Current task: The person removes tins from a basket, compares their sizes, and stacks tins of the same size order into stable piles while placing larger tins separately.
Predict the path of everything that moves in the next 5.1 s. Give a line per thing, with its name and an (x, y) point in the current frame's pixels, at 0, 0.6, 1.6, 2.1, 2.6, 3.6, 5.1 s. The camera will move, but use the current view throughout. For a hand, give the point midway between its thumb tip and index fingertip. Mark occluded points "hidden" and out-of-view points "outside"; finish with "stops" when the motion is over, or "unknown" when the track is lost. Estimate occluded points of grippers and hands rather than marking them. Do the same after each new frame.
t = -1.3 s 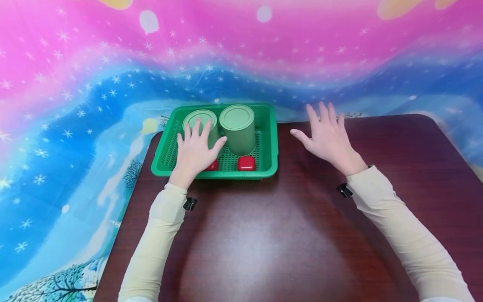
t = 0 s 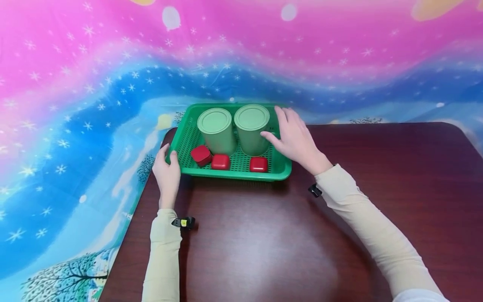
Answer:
large green cylindrical tin: (252, 129) (252, 129) (251, 129) (249, 130) (249, 130) (250, 132) (265, 116)
right hand: (271, 119) (258, 125) (255, 127) (252, 126) (252, 125) (253, 129) (273, 110)

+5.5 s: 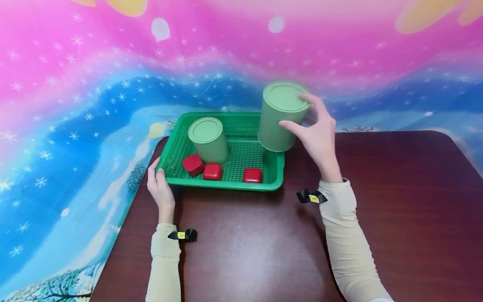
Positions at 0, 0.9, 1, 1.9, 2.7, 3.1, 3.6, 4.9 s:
large green cylindrical tin: (281, 116) (315, 118) (316, 118) (325, 131) stops
left hand: (160, 163) (161, 164) (161, 164) (161, 164) (161, 164) (160, 163) (161, 162) (177, 155)
right hand: (292, 107) (323, 107) (323, 110) (333, 123) (336, 125) (338, 115) (335, 113) (310, 121)

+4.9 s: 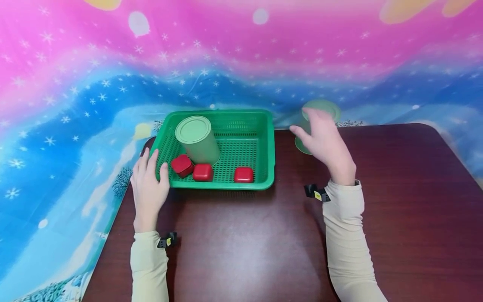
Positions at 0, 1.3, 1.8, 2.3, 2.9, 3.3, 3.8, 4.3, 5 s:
left hand: (164, 157) (155, 160) (157, 161) (157, 161) (157, 161) (156, 160) (156, 160) (155, 160) (152, 162)
right hand: (299, 118) (237, 148) (213, 141) (205, 144) (185, 129) (187, 127) (187, 136) stops

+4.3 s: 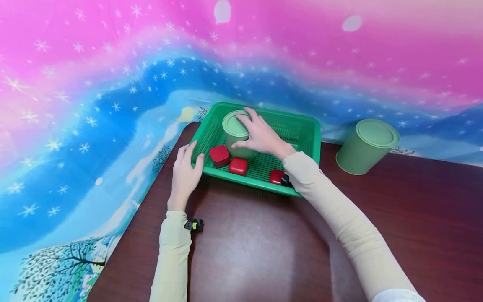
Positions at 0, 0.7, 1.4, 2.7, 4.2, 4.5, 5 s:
large green cylindrical tin: (240, 135) (241, 136) (263, 127) (358, 141) (424, 156) (423, 157) (422, 159)
right hand: (235, 130) (237, 132) (264, 113) (374, 121) (438, 138) stops

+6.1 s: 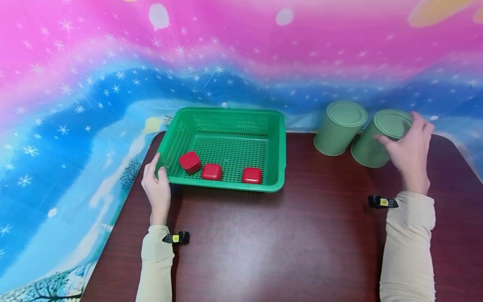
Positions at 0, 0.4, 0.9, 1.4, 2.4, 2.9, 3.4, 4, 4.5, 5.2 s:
small red square tin: (252, 175) (252, 175) (252, 175) (252, 175) (252, 175) (252, 175) (252, 175) (252, 175) (251, 176) (252, 165)
right hand: (401, 123) (417, 128) (418, 126) (407, 115) (299, 108) (252, 139) (242, 168) (246, 175) (245, 175) (242, 159)

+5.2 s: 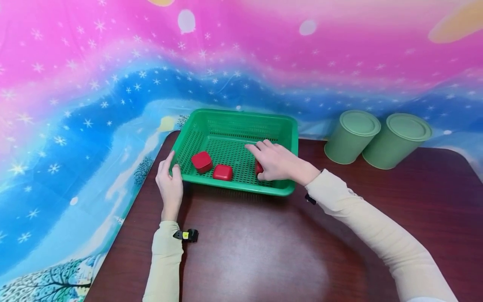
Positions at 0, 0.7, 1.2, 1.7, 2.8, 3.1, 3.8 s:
small red square tin: (263, 169) (275, 150) (297, 148) (316, 154) (326, 174) (328, 173) (325, 177)
right hand: (254, 162) (274, 141) (299, 139) (319, 146) (331, 168) (332, 168) (310, 148)

